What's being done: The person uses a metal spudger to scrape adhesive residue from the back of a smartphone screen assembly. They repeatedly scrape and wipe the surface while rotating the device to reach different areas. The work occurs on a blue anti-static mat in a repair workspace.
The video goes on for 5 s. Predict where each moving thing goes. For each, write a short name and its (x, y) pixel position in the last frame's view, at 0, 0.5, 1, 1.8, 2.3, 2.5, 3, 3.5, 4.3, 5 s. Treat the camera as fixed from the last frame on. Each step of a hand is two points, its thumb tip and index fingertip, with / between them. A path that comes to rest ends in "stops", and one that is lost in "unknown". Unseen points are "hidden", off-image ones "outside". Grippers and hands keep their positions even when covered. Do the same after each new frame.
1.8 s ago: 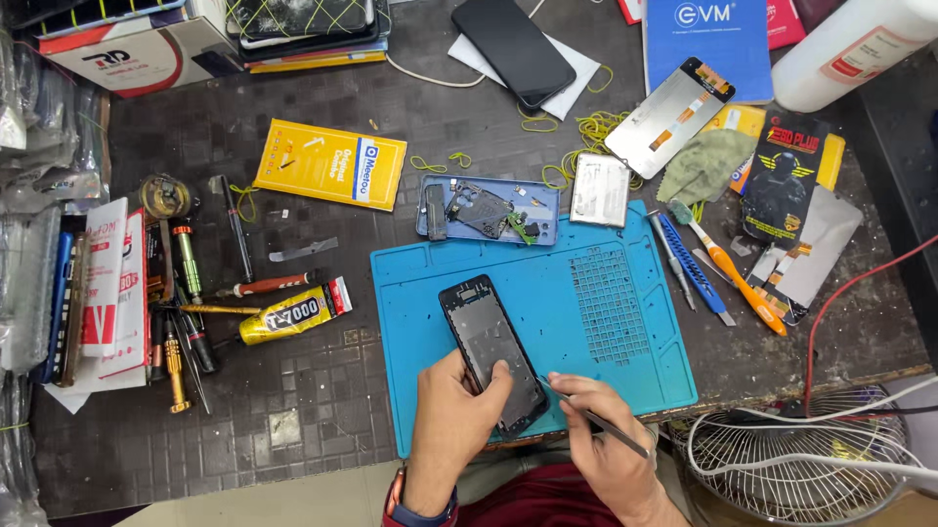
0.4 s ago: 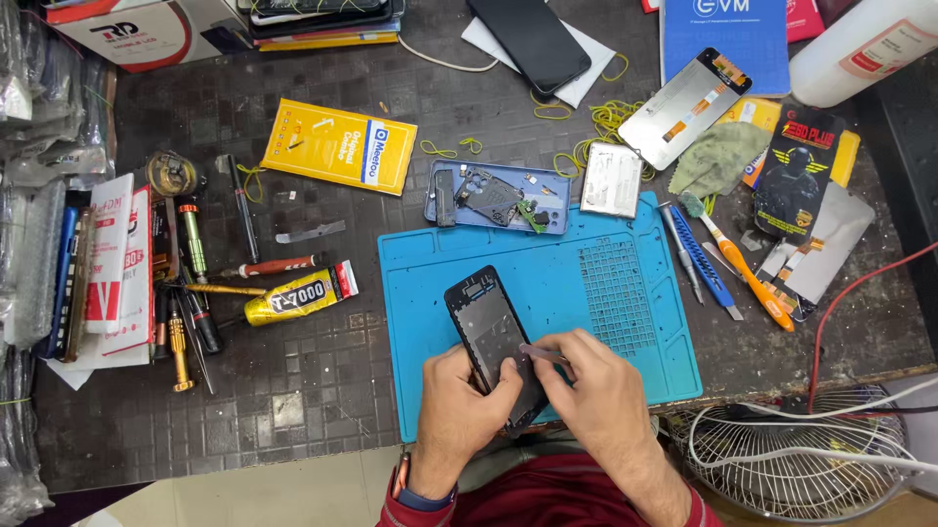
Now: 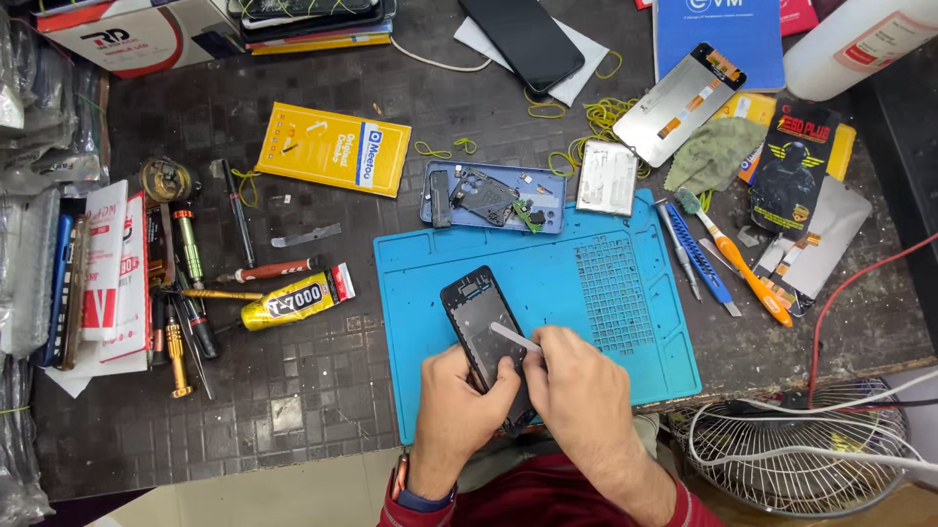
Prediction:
metal tweezers-style spudger: (533, 347) (548, 351) (548, 350) (563, 358) (543, 367) (543, 362) (541, 356) (544, 360) (546, 365) (546, 348)
left hand: (509, 359)/(503, 362) (513, 357)/(508, 356) (515, 355)/(509, 354) (513, 350)/(507, 358) (516, 349)/(508, 355) stops
right hand: (530, 354)/(540, 342) (536, 355)/(549, 346) (538, 355)/(549, 349) (551, 359)/(554, 335) (551, 373)/(540, 351) (548, 363)/(538, 345) (547, 357)/(536, 337) (551, 363)/(540, 341) (548, 374)/(535, 345) (536, 354)/(548, 346)

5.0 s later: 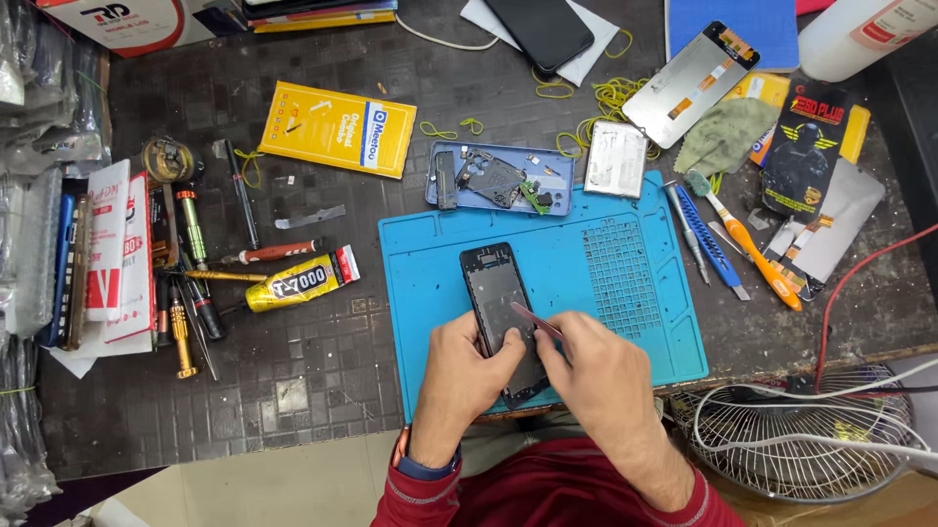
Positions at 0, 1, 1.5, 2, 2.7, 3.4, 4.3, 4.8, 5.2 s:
black smartphone frame: (506, 324) (508, 322) (508, 324) (504, 322) (503, 320) (503, 321) (504, 321) (496, 318) (485, 301)
metal tweezers-style spudger: (550, 331) (597, 346) (630, 352) (630, 390) (606, 391) (628, 384) (594, 343) (606, 346) (607, 341)
left hand: (516, 330)/(513, 333) (518, 332)/(516, 333) (517, 330)/(515, 327) (513, 328)/(508, 336) (514, 327)/(513, 330) (514, 328)/(513, 329) (512, 327)/(510, 328) (509, 327)/(507, 324) (515, 324)/(495, 307)
right hand: (540, 337)/(552, 329) (591, 348)/(600, 362) (617, 359)/(607, 337) (602, 383)/(601, 368) (581, 375)/(582, 367) (602, 378)/(601, 370) (581, 350)/(575, 347) (590, 354)/(586, 344) (588, 353)/(585, 340)

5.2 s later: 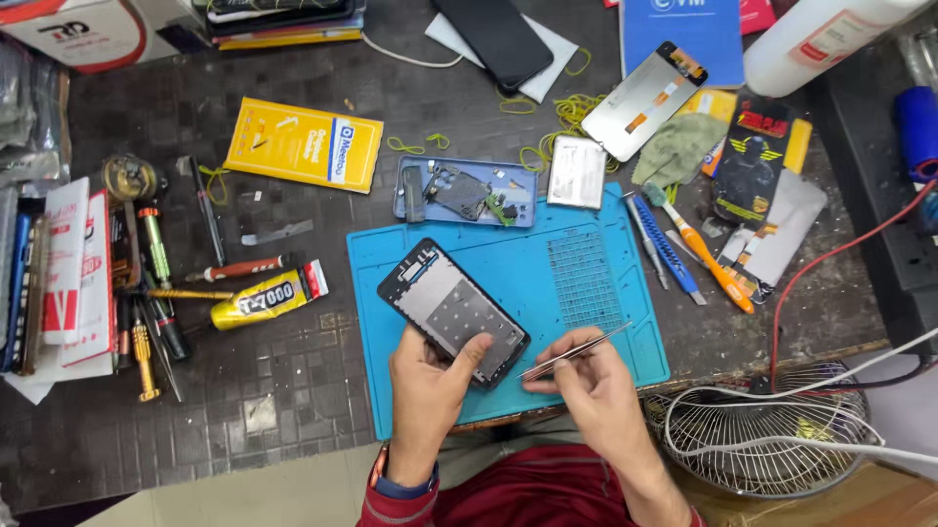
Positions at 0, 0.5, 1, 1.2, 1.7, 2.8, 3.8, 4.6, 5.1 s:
metal tweezers-style spudger: (576, 348) (572, 349) (582, 348) (581, 355) (570, 361) (524, 371) (490, 361) (530, 362) (530, 370)
right hand: (559, 360)/(556, 347) (556, 362)/(555, 345) (558, 359)/(564, 345) (553, 364)/(561, 349) (545, 368)/(550, 357) (511, 382)/(518, 364) (496, 372)/(514, 374) (538, 381)/(539, 375) (518, 380)/(528, 362)

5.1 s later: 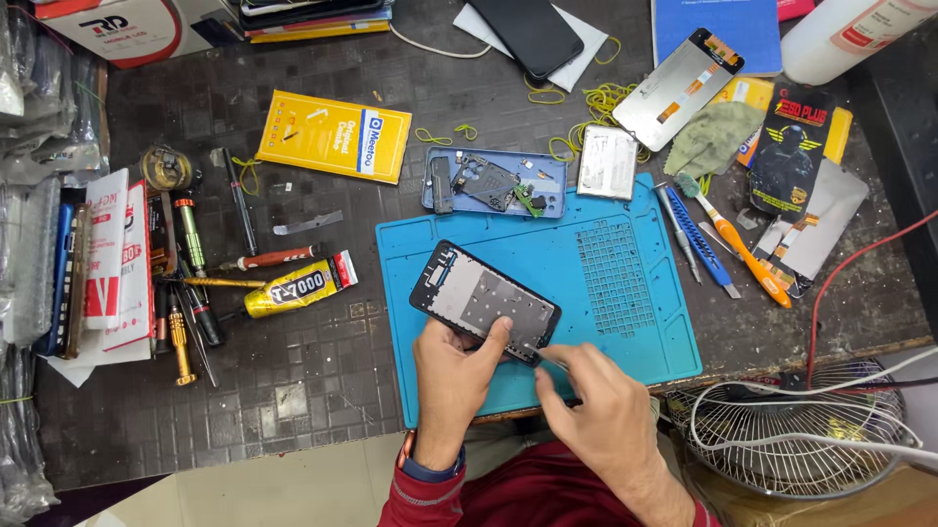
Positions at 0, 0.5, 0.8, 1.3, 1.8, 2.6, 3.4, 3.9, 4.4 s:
black smartphone frame: (485, 303) (482, 303) (479, 302) (481, 304) (478, 303) (486, 315) (519, 313) (518, 302) (520, 301)
metal tweezers-style spudger: (554, 365) (538, 376) (547, 354) (523, 362) (529, 356) (547, 361) (612, 332) (680, 325) (674, 326)
left hand: (505, 321)/(495, 311) (502, 321)/(492, 309) (500, 319)/(489, 305) (502, 321)/(489, 310) (498, 318)/(485, 305) (465, 327)/(474, 309) (486, 344)/(467, 292) (483, 333)/(465, 281) (483, 330)/(471, 283)
right hand: (542, 374)/(551, 356) (533, 376)/(535, 364) (544, 365)/(545, 348) (527, 369)/(533, 352) (533, 365)/(537, 354) (543, 361)/(548, 345) (604, 338)/(598, 323) (658, 335)/(668, 301) (651, 321)/(663, 314)

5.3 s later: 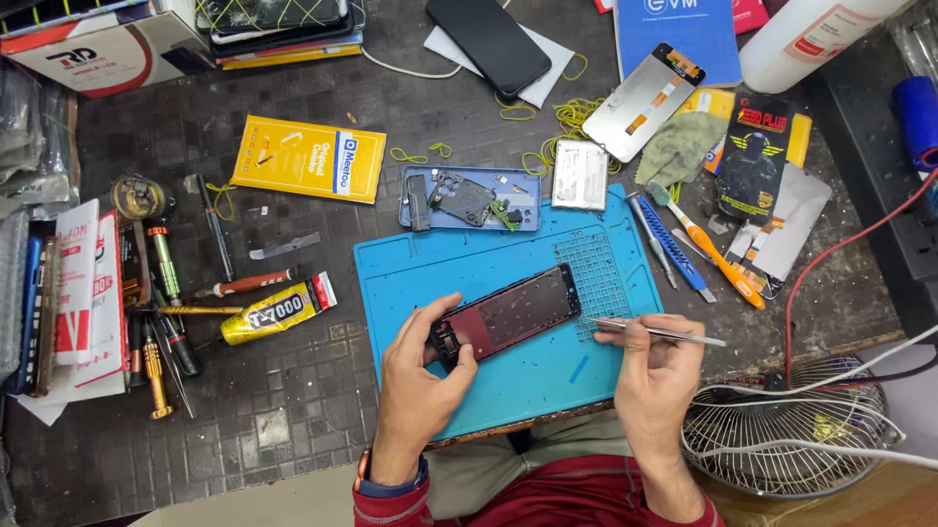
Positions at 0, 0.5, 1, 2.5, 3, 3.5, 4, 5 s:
black smartphone frame: (506, 315) (508, 314) (509, 312) (508, 313) (508, 315) (512, 317) (507, 318) (517, 338)
metal tweezers-style spudger: (658, 331) (662, 331) (649, 328) (523, 352) (538, 360) (504, 367) (534, 360) (567, 352)
left hand: (467, 348)/(460, 295) (469, 345)/(462, 294) (471, 346)/(461, 293) (474, 338)/(453, 287) (471, 339)/(450, 288) (476, 342)/(455, 290) (475, 340)/(451, 289) (492, 358)/(478, 337)
right hand: (635, 323)/(648, 319) (637, 322)/(650, 321) (624, 322)/(638, 318) (532, 361)/(523, 337) (526, 365)/(523, 343) (522, 369)/(506, 347) (528, 365)/(529, 347) (554, 360)/(559, 342)

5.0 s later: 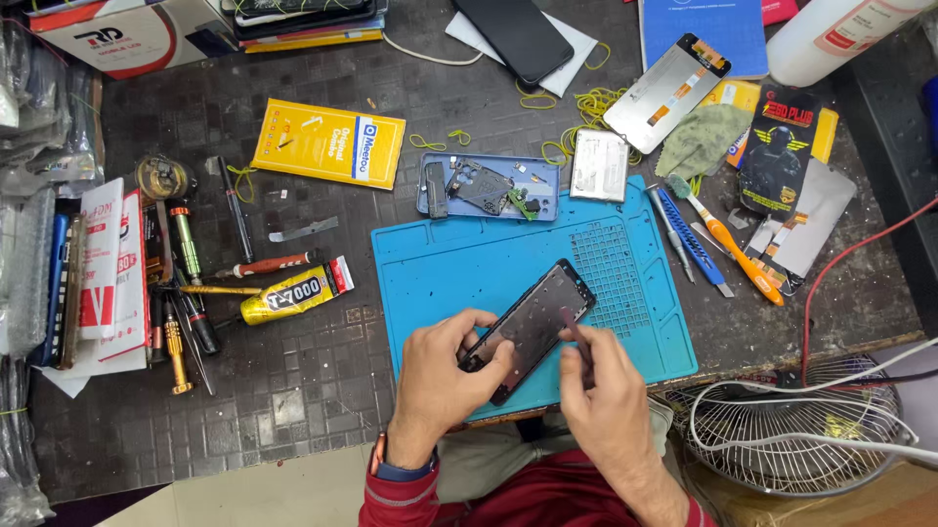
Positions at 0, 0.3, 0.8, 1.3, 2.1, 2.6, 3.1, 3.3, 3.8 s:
black smartphone frame: (531, 326) (486, 324) stops
metal tweezers-style spudger: (580, 343) (626, 388) (596, 363) (581, 355) (577, 343) (551, 323) (510, 327) stops
left hand: (504, 346)/(492, 324) (510, 355)/(502, 336) stops
right hand: (567, 350)/(572, 332) (597, 356)/(597, 336) (571, 361)/(593, 349) (554, 346)/(578, 338) (553, 337)/(569, 332) (548, 332)/(549, 321) (524, 337)/(519, 319) stops

